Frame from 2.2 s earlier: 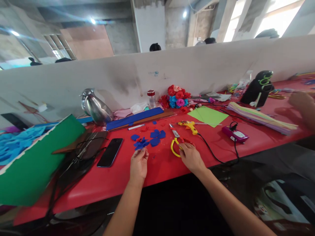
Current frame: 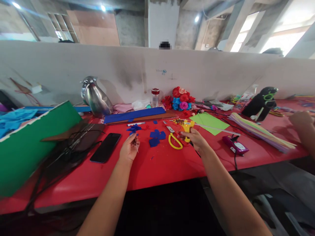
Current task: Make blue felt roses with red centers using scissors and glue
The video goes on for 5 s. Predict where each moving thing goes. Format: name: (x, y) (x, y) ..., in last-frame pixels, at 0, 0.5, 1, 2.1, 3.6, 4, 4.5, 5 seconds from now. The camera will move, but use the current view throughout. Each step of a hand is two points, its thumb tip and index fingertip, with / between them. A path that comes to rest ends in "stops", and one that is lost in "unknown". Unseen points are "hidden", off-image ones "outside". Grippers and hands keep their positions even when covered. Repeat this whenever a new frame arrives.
blue felt rose with red center: (134, 128) (140, 132) (141, 132) stops
yellow hot glue gun: (186, 125) (165, 137) (159, 138) (159, 137) (158, 137) (159, 137) (158, 138) (161, 139)
left hand: (137, 135)/(135, 135) (142, 137)/(138, 138) (144, 137)/(141, 138) stops
right hand: (180, 132)/(181, 132) (161, 142)/(163, 144) (155, 143)/(157, 147) (154, 143)/(156, 144) (155, 143)/(156, 143) (155, 142)/(156, 142) (154, 143)/(154, 142) (157, 144)/(157, 144)

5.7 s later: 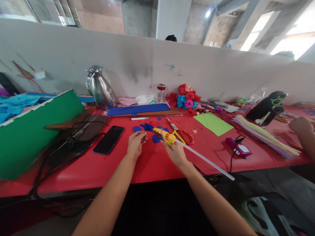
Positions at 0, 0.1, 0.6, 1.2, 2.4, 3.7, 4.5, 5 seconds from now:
blue felt rose with red center: (147, 127) (146, 127) (146, 127) (146, 126) (145, 126) (122, 126) (132, 127) (140, 129)
yellow hot glue gun: (166, 136) (164, 137) (162, 136) (161, 135) (177, 131) (199, 131) stops
left hand: (148, 132)/(145, 134) (148, 132)/(145, 134) (147, 132)/(145, 133) (146, 132)/(145, 133) (146, 131)/(143, 132) (130, 128)/(125, 130) (137, 131)/(133, 132) (143, 134)/(139, 135)
right hand: (162, 141)/(162, 141) (160, 141)/(160, 141) (158, 140)/(159, 139) (157, 140)/(159, 140) (172, 135)/(172, 136) (161, 141)/(159, 140) (160, 139)/(157, 139) (162, 135)/(159, 136)

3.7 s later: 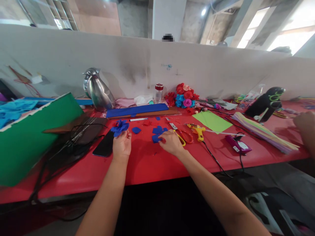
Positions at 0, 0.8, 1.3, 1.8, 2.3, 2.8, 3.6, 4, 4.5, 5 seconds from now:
blue felt rose with red center: (120, 128) (131, 128) (139, 130) (139, 129) (139, 128) (139, 126) (139, 129) (140, 128) (140, 129) (138, 131)
blue felt petal: (156, 138) (153, 138) (156, 138) (157, 136) (152, 135) (144, 135) hidden hidden hidden hidden
left hand: (128, 130)/(124, 131) (136, 132)/(131, 133) (142, 135)/(137, 136) (142, 134)/(137, 136) (142, 133)/(138, 133) (141, 131)/(138, 131) (143, 132)/(140, 132) (142, 133)/(141, 132) (142, 133)/(140, 131) (142, 135)/(139, 132)
right hand: (160, 141)/(158, 140) (159, 139)/(156, 139) (161, 134)/(158, 136) (159, 138)/(158, 138) (156, 135)/(158, 137) (148, 135)/(149, 136) (146, 132)/(149, 133) (148, 132)/(148, 132) (150, 131)/(150, 132) (148, 137)/(147, 136)

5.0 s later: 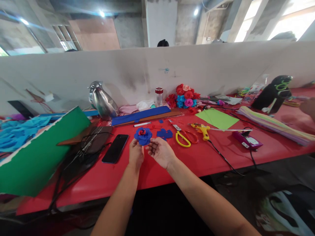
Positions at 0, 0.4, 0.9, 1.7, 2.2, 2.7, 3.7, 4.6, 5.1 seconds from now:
blue felt rose with red center: (143, 136) (143, 136) (145, 135) (144, 136) (145, 137) (144, 137) (166, 141) (165, 141) (165, 151)
left hand: (147, 139)/(143, 137) (147, 138)/(143, 137) (148, 139)/(144, 137) (147, 139)/(144, 136) (147, 138)/(145, 136) (146, 138)/(144, 136) (168, 148)/(168, 150) (169, 149)/(165, 149) (167, 153)/(163, 148)
right hand: (152, 140)/(151, 140) (151, 141)/(151, 141) (152, 142)/(153, 141) (155, 138)/(155, 139) (158, 136)/(157, 137) (165, 135)/(163, 135) (168, 147)/(167, 148) (169, 151)/(169, 149) (171, 157)/(169, 157)

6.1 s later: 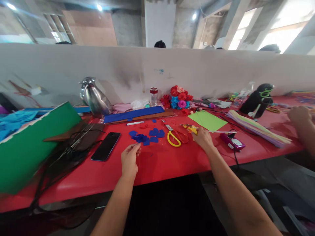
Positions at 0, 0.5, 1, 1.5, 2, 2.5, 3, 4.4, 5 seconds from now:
blue felt rose with red center: (141, 139) (141, 139) (142, 140) (145, 140) (145, 140) (145, 140) (144, 140) (143, 140) (148, 142)
yellow hot glue gun: (192, 129) (203, 119) (171, 152) (164, 150) (163, 149) (165, 148) (166, 150) (162, 146) (169, 148)
left hand: (141, 144)/(139, 147) (139, 145)/(140, 147) (141, 145)/(142, 147) (142, 146)/(144, 148) (142, 146)/(144, 148) (142, 145)/(143, 148) (141, 145)/(143, 147) (143, 146)/(144, 149) (146, 148)/(148, 148)
right hand: (192, 134)/(193, 131) (194, 127)/(196, 126) (166, 159)/(166, 156) (160, 156)/(160, 156) (160, 156)/(158, 153) (161, 154)/(161, 153) (162, 155)/(162, 156) (158, 153)/(159, 152) (166, 155)/(167, 153)

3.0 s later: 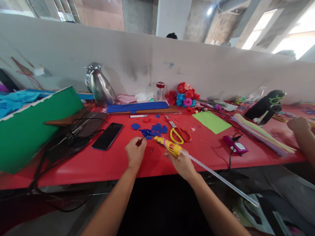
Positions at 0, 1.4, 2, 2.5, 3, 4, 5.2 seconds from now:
yellow hot glue gun: (171, 146) (165, 142) (173, 145) (173, 142) (173, 143) (175, 143) (170, 145)
left hand: (144, 139)/(145, 141) (145, 140)/(147, 143) (149, 142)/(151, 142) stops
right hand: (165, 151)/(164, 151) (161, 148)/(161, 148) (169, 151)/(170, 150) (170, 149)/(167, 147) (170, 149)/(170, 147) (171, 149)/(171, 148) (167, 150)/(168, 150)

